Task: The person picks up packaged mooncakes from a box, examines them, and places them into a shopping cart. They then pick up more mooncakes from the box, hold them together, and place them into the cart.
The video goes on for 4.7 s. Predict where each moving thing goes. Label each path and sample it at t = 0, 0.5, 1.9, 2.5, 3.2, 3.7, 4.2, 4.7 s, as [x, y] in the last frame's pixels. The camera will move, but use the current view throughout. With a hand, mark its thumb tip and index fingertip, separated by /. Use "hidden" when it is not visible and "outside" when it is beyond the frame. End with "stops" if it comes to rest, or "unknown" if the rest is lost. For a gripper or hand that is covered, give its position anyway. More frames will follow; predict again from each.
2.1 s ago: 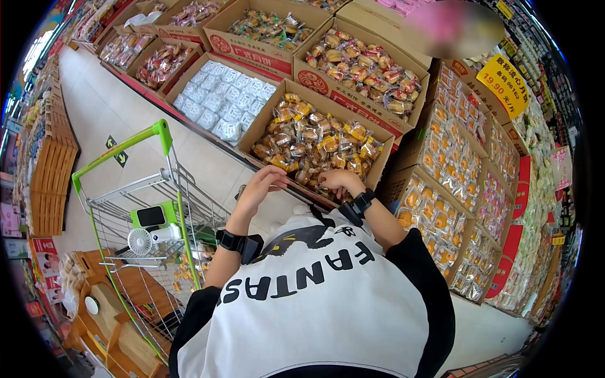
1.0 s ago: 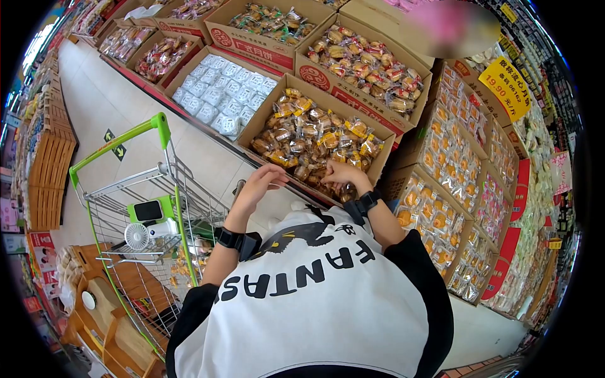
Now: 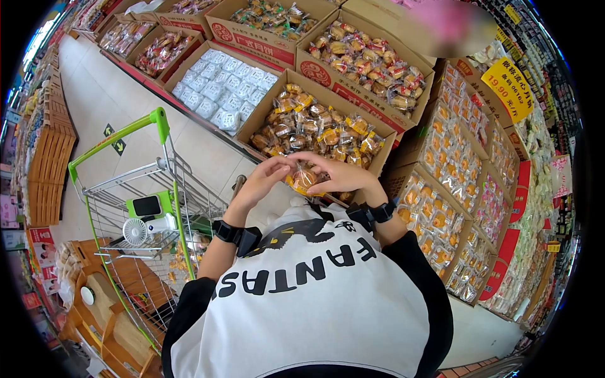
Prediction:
yellow-trimmed wrapped mooncake: [305, 179] [301, 174] [301, 175] [300, 173] [294, 177] [289, 177] [286, 174] [283, 172]
left hand: [286, 164]/[292, 163] [283, 167]/[286, 174] [283, 177]/[287, 184] [292, 192]/[295, 197] [290, 180]/[292, 165] [284, 178]/[284, 164] [280, 176]/[279, 161] [279, 174]/[279, 160]
right hand: [309, 188]/[294, 160] [309, 155]/[312, 160] [308, 150]/[308, 151] [307, 150]/[306, 149] [305, 158]/[301, 159] [353, 128]/[354, 122] [353, 137]/[355, 131] [353, 134]/[348, 131]

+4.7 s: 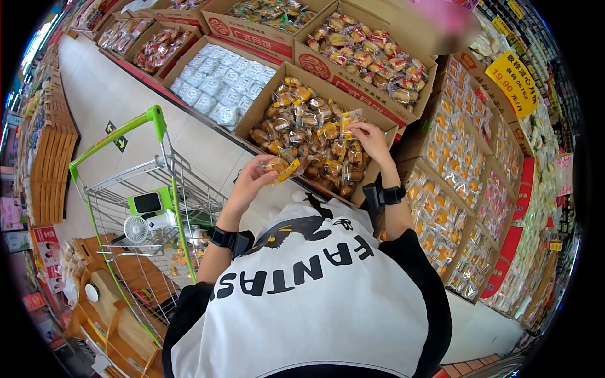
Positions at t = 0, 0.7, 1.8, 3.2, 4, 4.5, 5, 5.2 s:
yellow-trimmed wrapped mooncake: [281, 168] [281, 167] [269, 164] [183, 273] [178, 303] hidden hidden hidden
yellow-trimmed wrapped mooncake: [350, 125] [327, 135] [289, 158] [177, 269] [168, 297] hidden hidden hidden
left hand: [276, 170]/[276, 156] [276, 170]/[276, 155] [275, 181]/[263, 149] [190, 278]/[174, 271] [167, 315]/[168, 316] [178, 280]/[179, 274] [190, 238]/[193, 232] [198, 227]/[202, 221]
right hand: [352, 128]/[348, 125] [337, 143]/[335, 121] [281, 175]/[288, 147] [186, 276]/[168, 263] [167, 292]/[148, 275] [190, 266]/[186, 265] [204, 240]/[200, 238] [213, 225]/[208, 222]

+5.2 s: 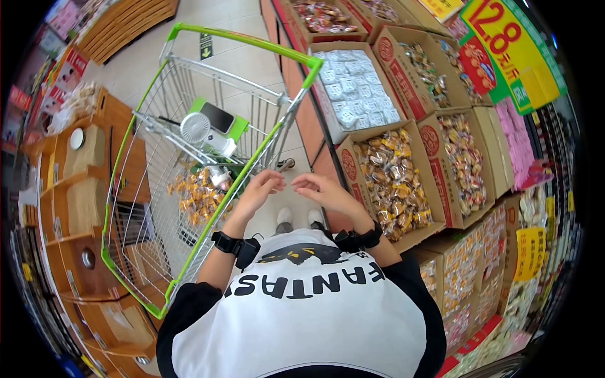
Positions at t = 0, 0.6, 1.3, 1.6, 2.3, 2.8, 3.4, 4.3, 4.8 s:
green-trimmed wire shopping cart: [184, 165] [184, 165] [188, 165] [189, 167] [192, 166] [217, 153] [217, 153] [217, 153] [205, 159]
left hand: [277, 178]/[282, 177] [313, 171]/[318, 171] [277, 133]/[272, 126] [274, 135]/[271, 129] [263, 147]/[264, 138] [292, 141]/[297, 131] [363, 173]/[368, 176] [278, 125]/[274, 116] [268, 146]/[270, 142]
right hand: [300, 189]/[295, 182] [362, 187]/[359, 179] [392, 183]/[388, 176] [389, 180]/[385, 174] [387, 181]/[383, 174] [409, 192]/[409, 186] [401, 209]/[400, 211] [393, 222]/[394, 223] [392, 219]/[394, 221]

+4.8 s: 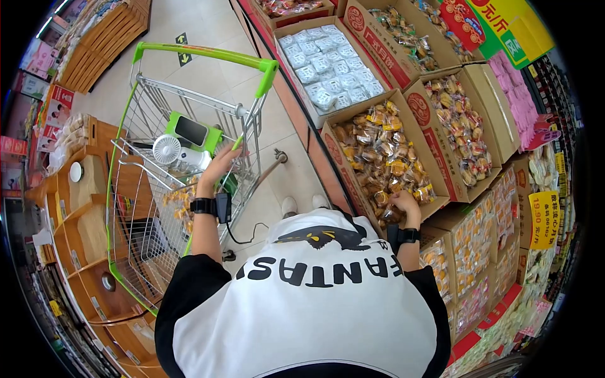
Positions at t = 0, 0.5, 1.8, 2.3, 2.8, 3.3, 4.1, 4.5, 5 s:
yellow-trimmed wrapped mooncake: hidden hidden [389, 188] [356, 178] [355, 166] [359, 161] [370, 167] [358, 174] [341, 162]
green-trimmed wire shopping cart: [175, 178] [176, 178] [187, 166] stops
left hand: [239, 148]/[243, 143] [245, 152]/[246, 141] [285, 136]/[288, 129] [348, 162]/[354, 152] [348, 167]/[344, 150] [344, 167]/[343, 151] [352, 177]/[354, 157] [354, 179]/[360, 163] [343, 162]/[336, 155]
right hand: [390, 199]/[392, 202] [389, 200]/[391, 200] [399, 190]/[399, 189] [376, 187]/[376, 186] [364, 186]/[363, 186] [375, 175]/[370, 181] [388, 176]/[386, 181] [377, 174]/[375, 177] [394, 184]/[394, 184]

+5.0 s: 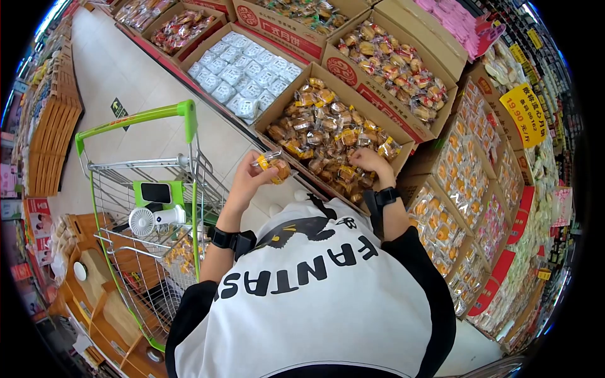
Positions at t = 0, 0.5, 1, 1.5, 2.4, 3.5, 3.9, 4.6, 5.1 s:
yellow-trimmed wrapped mooncake: [274, 167] [274, 169] [275, 171] [275, 160] [269, 165] [275, 162] [256, 161] [261, 168] [258, 174]
yellow-trimmed wrapped mooncake: hidden hidden [347, 173] [379, 103] [437, 116] [438, 79] [315, 120] [307, 137] [294, 159]
left hand: [275, 167]/[267, 162] [276, 167]/[268, 163] [278, 171]/[271, 164] [276, 160]/[272, 151] [267, 163]/[264, 154] [272, 160]/[270, 151] [252, 159]/[249, 150] [256, 166]/[252, 155] [254, 172]/[250, 161]
right hand: [350, 155]/[351, 155] [347, 178]/[347, 176] [345, 175]/[345, 173] [381, 117]/[381, 94] [439, 127]/[446, 107] [465, 83]/[446, 63] [337, 113]/[327, 97] [315, 136]/[316, 124] [297, 163]/[299, 148]

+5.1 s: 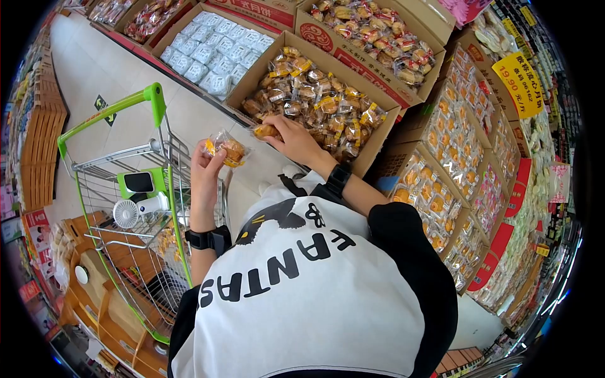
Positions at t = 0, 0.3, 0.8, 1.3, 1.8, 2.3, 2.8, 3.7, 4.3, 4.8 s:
yellow-trimmed wrapped mooncake: [227, 149] [227, 151] [230, 149] [265, 188] [275, 186] [286, 184] [296, 183] [195, 143] [193, 135] [196, 135]
yellow-trimmed wrapped mooncake: [266, 130] [265, 116] [304, 61] [294, 19] [270, 15] [246, 36] [261, 20] [250, 100] [246, 115] [248, 110]
left hand: [222, 148]/[218, 137] [222, 149]/[218, 139] [225, 147]/[221, 136] [288, 167]/[292, 159] [320, 150]/[312, 156] [323, 149]/[306, 166] [323, 151]/[313, 165] [178, 136]/[187, 129] [175, 137]/[172, 147] [175, 139]/[173, 151]
right hand: [269, 135]/[270, 118] [272, 119]/[277, 104] [318, 61]/[318, 54] [309, 20]/[311, 15] [271, 17]/[290, 6] [250, 41]/[254, 24] [266, 22]/[281, 12] [259, 92]/[255, 81] [256, 109]/[253, 102] [259, 110]/[257, 96]

